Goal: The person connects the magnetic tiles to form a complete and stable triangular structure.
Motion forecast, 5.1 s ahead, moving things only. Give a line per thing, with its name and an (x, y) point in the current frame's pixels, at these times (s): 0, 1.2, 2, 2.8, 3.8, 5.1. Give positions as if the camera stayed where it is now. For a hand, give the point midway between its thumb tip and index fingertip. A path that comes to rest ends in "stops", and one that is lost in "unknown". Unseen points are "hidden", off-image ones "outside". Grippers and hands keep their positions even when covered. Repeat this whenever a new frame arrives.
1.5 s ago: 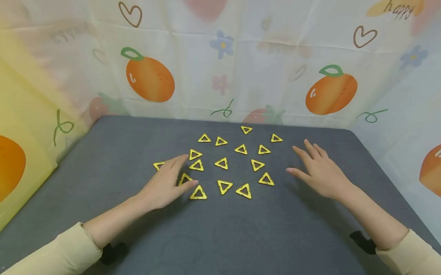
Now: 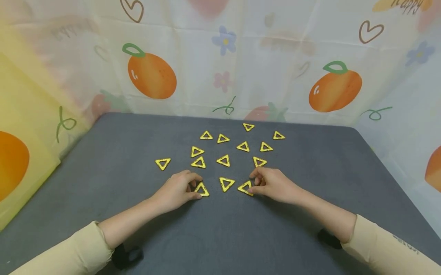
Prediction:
yellow and red triangular magnetic tile: (247, 189) (246, 187) (230, 208) (225, 216) stops
yellow and red triangular magnetic tile: (201, 190) (201, 190) (201, 190) (201, 191) (201, 189) (213, 206)
left hand: (198, 188) (199, 189) (199, 189) (200, 189) (199, 188) (212, 206)
right hand: (245, 185) (243, 186) (226, 203) (221, 211) (220, 214) (221, 215)

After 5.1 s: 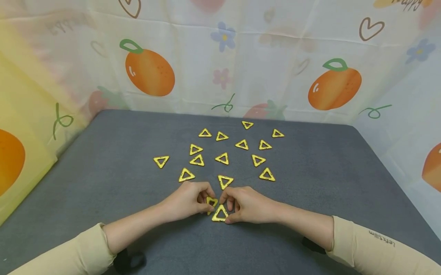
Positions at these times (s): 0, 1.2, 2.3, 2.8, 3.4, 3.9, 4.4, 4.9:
right hand: (219, 213) (220, 212) (257, 164) (264, 167) (262, 170) stops

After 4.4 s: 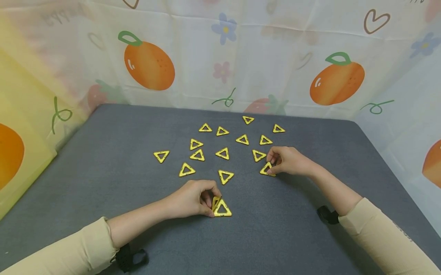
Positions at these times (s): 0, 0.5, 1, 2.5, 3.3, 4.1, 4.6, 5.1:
yellow and red triangular magnetic tile: (267, 170) (268, 169) (259, 171) (232, 198) (230, 202) (226, 205) stops
right hand: (263, 168) (263, 167) (255, 167) (226, 195) (225, 203) stops

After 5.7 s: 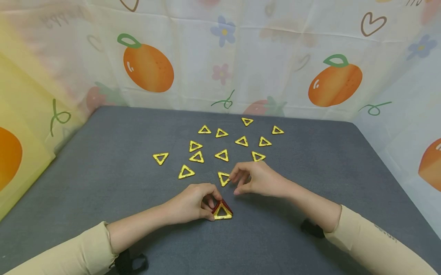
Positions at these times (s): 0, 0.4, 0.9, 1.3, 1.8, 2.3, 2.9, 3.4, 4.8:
yellow and red triangular magnetic tile: (278, 131) (278, 131) (278, 131) (278, 131) (277, 130) (277, 130) (279, 130) (279, 129) (244, 166)
right hand: (228, 187) (247, 152) (267, 128) (270, 125) (270, 127) (270, 128) (274, 130) (276, 126) (242, 166)

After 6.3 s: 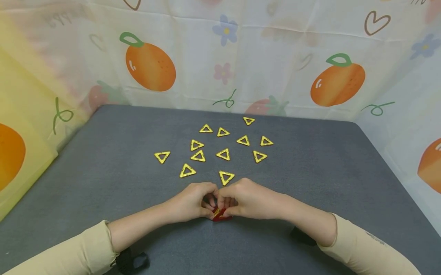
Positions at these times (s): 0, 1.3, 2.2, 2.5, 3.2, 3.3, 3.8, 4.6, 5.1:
yellow and red triangular magnetic tile: (223, 212) (223, 212) (223, 214) (224, 209) (241, 157) (245, 151) (272, 130) (291, 129) (295, 138)
yellow and red triangular magnetic tile: (217, 208) (218, 207) (219, 208) (220, 204) (238, 153) (243, 147) (269, 126) (288, 126) (293, 134)
yellow and red triangular magnetic tile: (228, 206) (228, 206) (226, 207) (227, 203) (245, 153) (249, 146) (275, 125) (294, 124) (297, 133)
yellow and red triangular magnetic tile: (221, 215) (223, 212) (223, 212) (224, 208) (243, 156) (247, 150) (273, 128) (292, 127) (295, 136)
left hand: (213, 210) (212, 212) (214, 213) (216, 208) (235, 158) (238, 151) (263, 128) (285, 132) (292, 138)
right hand: (220, 213) (225, 209) (226, 214) (226, 210) (242, 158) (246, 151) (271, 129) (290, 128) (292, 135)

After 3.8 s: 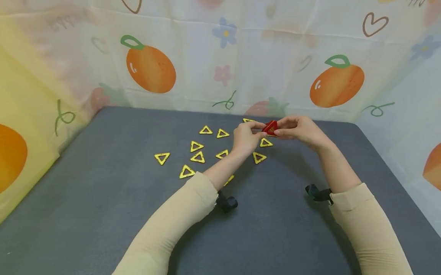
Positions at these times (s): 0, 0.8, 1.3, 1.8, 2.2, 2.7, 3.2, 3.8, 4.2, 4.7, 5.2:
yellow and red triangular magnetic tile: (271, 131) (290, 130) (294, 139) stops
yellow and red triangular magnetic tile: (268, 127) (288, 127) (292, 135) stops
yellow and red triangular magnetic tile: (274, 126) (293, 125) (297, 134) stops
yellow and red triangular magnetic tile: (272, 129) (291, 128) (295, 137) stops
left hand: (262, 129) (285, 133) (291, 139) (292, 140) (291, 135) (286, 120) (254, 130) (225, 154) (223, 168) (223, 176) (223, 179)
right hand: (270, 130) (289, 129) (292, 136) (292, 137) (293, 132) (289, 119) (276, 127) (266, 137) (261, 139) (255, 150) (255, 153)

